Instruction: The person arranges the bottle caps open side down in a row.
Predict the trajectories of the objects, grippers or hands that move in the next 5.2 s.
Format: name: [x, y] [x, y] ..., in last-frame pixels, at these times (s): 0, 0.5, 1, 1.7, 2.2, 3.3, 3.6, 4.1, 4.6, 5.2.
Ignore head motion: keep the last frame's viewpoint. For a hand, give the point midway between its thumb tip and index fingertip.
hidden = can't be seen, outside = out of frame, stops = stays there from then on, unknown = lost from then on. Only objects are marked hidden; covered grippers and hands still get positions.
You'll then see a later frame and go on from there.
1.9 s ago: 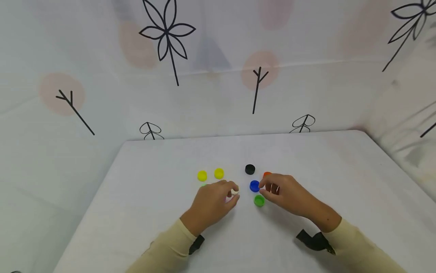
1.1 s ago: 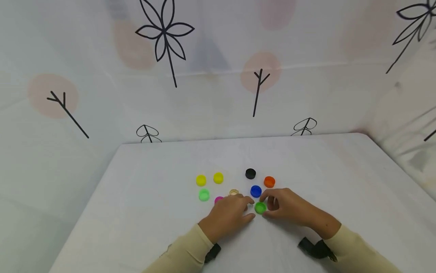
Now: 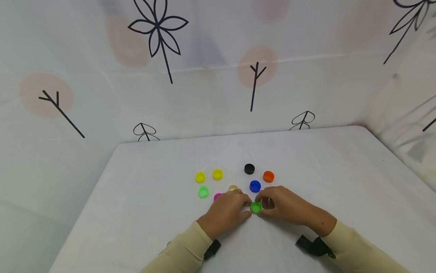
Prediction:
green bottle cap: [255, 207] [255, 204] [253, 189] [253, 183] [253, 184] [246, 190] [228, 201] [205, 214] [198, 217] [197, 219]
left hand: [258, 210] [259, 206] [257, 191] [256, 186] [257, 188] [251, 195] [233, 206] [209, 219] [201, 221] [203, 219]
right hand: [263, 210] [262, 208] [261, 192] [261, 187] [260, 188] [253, 194] [236, 205] [214, 218] [205, 220] [209, 220]

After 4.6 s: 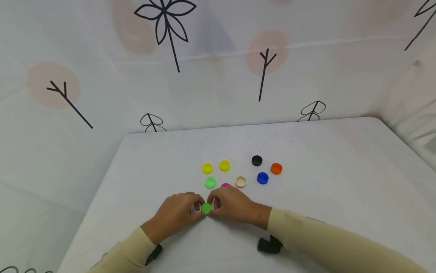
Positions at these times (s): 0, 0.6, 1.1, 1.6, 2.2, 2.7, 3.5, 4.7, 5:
magenta bottle cap: [225, 186] [225, 186] [225, 186] [225, 191] [224, 196] [223, 192] [221, 181] [219, 179] [219, 183]
left hand: [210, 211] [211, 210] [226, 196] [227, 194] [227, 199] [227, 195] [224, 186] [224, 183] [223, 187]
right hand: [214, 211] [218, 211] [231, 190] [232, 194] [231, 199] [229, 195] [229, 184] [227, 181] [226, 185]

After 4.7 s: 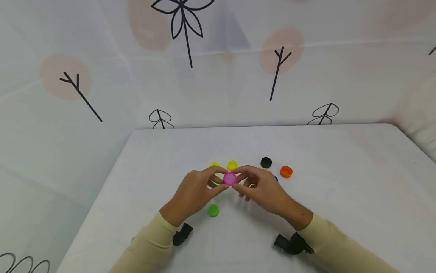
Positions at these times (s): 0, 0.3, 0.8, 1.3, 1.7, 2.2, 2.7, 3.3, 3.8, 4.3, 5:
magenta bottle cap: [230, 178] [229, 183] [228, 189] [227, 198] [228, 203] [228, 206] stops
left hand: [234, 183] [233, 187] [232, 194] [231, 203] [232, 207] [232, 211] [232, 212] [232, 211] [230, 207] [233, 191] [245, 189]
right hand: [237, 181] [236, 185] [236, 193] [236, 202] [237, 206] [237, 209] [237, 210] [237, 209] [237, 208] [249, 188] [255, 186]

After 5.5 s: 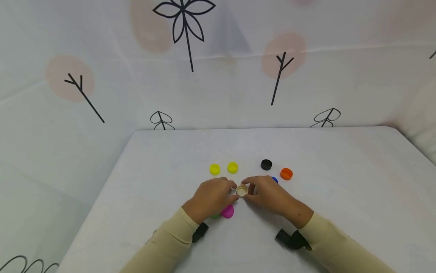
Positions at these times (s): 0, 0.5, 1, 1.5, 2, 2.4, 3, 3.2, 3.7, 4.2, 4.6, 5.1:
cream bottle cap: [242, 190] [242, 191] [240, 186] [238, 182] [237, 177] [237, 174] [238, 177] [238, 177] [237, 177] [236, 180] [237, 190] [240, 202]
left hand: [243, 195] [243, 195] [244, 191] [241, 186] [239, 180] [239, 179] [241, 179] [242, 179] [240, 180] [240, 183] [242, 194] [243, 205]
right hand: [249, 193] [249, 194] [247, 190] [245, 186] [244, 180] [244, 178] [246, 176] [245, 176] [243, 180] [244, 184] [246, 194] [248, 205]

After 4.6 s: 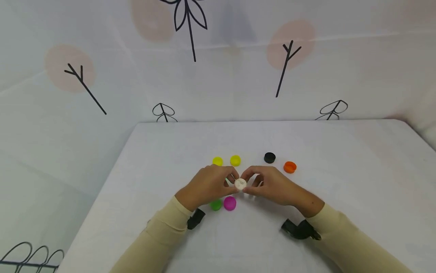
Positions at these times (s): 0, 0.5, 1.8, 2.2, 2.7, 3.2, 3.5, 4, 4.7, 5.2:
cream bottle cap: [240, 184] [243, 196] [243, 202] stops
light mint green bottle cap: hidden [219, 176] [219, 176] [219, 176] [219, 176] [219, 177] [219, 176] [221, 168] [223, 155] [225, 148]
left hand: [245, 188] [246, 199] [235, 183] [226, 179] [223, 179] [223, 179] [224, 179] [227, 171] [228, 158] [229, 151]
right hand: [249, 188] [251, 199] [251, 204] [246, 189] [234, 179] [231, 181] [231, 180] [231, 172] [232, 159] [234, 149]

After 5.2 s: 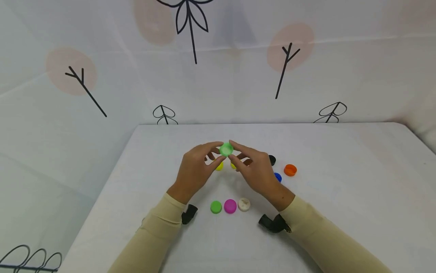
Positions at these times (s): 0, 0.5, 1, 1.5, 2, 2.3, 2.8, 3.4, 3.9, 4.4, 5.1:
light mint green bottle cap: [226, 149] [227, 149] [228, 151] [229, 152] [229, 153] [232, 158] [251, 176] [260, 192] [260, 199] stops
left hand: [230, 152] [230, 153] [233, 155] [233, 155] [232, 155] [235, 161] [252, 180] [263, 193] [261, 201] [261, 204] [260, 205]
right hand: [235, 151] [237, 151] [238, 152] [235, 154] [235, 156] [237, 162] [258, 180] [266, 197] [267, 204] stops

